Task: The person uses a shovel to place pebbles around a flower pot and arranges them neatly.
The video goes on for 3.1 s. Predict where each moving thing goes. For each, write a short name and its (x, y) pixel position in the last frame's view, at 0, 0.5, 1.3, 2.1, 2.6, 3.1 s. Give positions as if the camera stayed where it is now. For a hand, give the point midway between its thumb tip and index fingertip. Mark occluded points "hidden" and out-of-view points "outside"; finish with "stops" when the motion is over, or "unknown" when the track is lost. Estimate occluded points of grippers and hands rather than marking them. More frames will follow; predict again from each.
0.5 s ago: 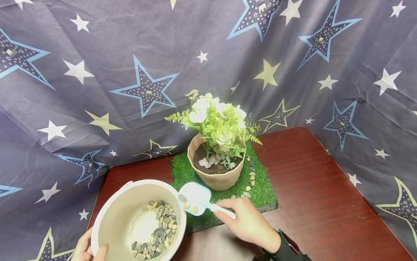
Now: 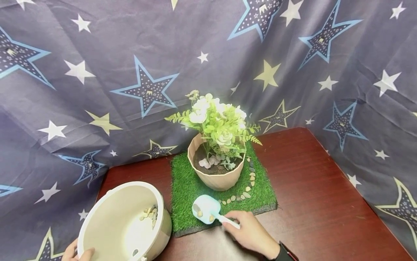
small light blue shovel: (211, 212) (212, 220) (209, 218) (208, 218) (209, 216) (206, 221)
tan pebble: (200, 214) (202, 218) (206, 220) (208, 210) (207, 209) (205, 213)
right hand: (213, 222) (211, 234) (212, 233) (212, 231) (211, 229) (209, 235)

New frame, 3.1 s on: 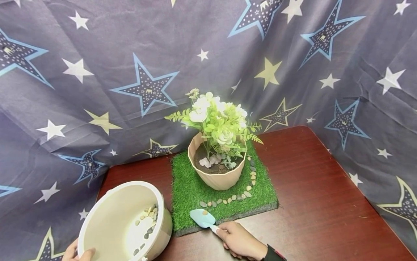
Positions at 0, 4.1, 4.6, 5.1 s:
white plastic bucket: (124, 224) hidden hidden (160, 229)
small light blue shovel: (207, 220) (159, 235) (168, 241) (163, 245)
right hand: (210, 234) (172, 233) (178, 243) (177, 244)

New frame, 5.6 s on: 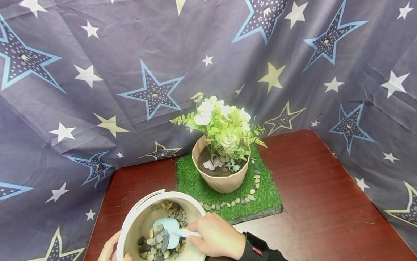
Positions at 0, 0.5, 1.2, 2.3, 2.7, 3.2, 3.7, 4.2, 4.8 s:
white plastic bucket: (162, 230) (161, 230) (156, 228) (151, 226) (148, 226) stops
small light blue shovel: (171, 233) (172, 230) (177, 223) (183, 216) stops
left hand: (121, 242) (120, 243) (114, 239) (110, 238) (106, 239) stops
right hand: (181, 237) (182, 235) (185, 224) (191, 220) stops

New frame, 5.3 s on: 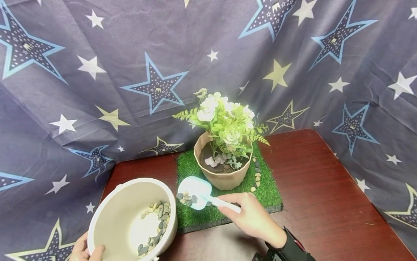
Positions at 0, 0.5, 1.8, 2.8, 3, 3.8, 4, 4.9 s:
small light blue shovel: (201, 195) (216, 196) (208, 190) (206, 190) (207, 189) (206, 188) (205, 187) (202, 185)
right hand: (208, 203) (219, 203) (210, 196) (209, 195) (210, 195) (208, 199) (207, 198) (204, 193)

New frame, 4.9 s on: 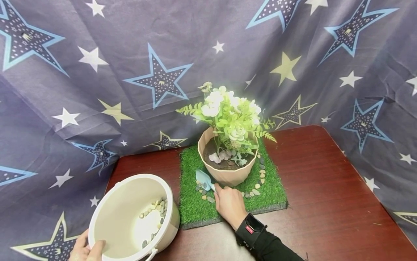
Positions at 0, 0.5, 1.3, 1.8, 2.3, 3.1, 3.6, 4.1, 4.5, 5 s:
white plastic bucket: (134, 217) (134, 218) (133, 218) (133, 218) (133, 217) (134, 218) (134, 218) (134, 218) (133, 218) (145, 219)
small light blue shovel: (205, 181) (203, 180) (204, 178) (205, 178) (205, 176) (208, 180) (207, 183) (207, 181) (206, 178) (183, 180)
left hand: (93, 233) (94, 232) (91, 233) (91, 233) (92, 233) (93, 234) (94, 232) (93, 233) (94, 233) (102, 231)
right hand: (208, 190) (206, 187) (206, 186) (207, 186) (207, 187) (211, 191) (211, 193) (210, 191) (209, 189) (193, 190)

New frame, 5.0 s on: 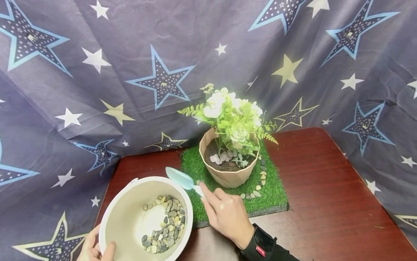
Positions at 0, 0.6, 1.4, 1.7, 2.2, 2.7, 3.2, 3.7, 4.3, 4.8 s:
white plastic bucket: (146, 220) (159, 225) (165, 227) (166, 227) (165, 226) (161, 224) (142, 220) (135, 219) stops
small light blue shovel: (184, 181) (156, 228) (167, 229) (170, 238) (169, 237) (174, 221) (188, 198) (199, 188) (196, 187) (190, 188)
left hand: (103, 231) (117, 234) (124, 233) (123, 232) (123, 232) (119, 231) (99, 232) (95, 232) stops
right hand: (194, 191) (173, 223) (182, 231) (180, 235) (179, 237) (184, 223) (197, 205) (203, 198) (196, 198) (187, 200)

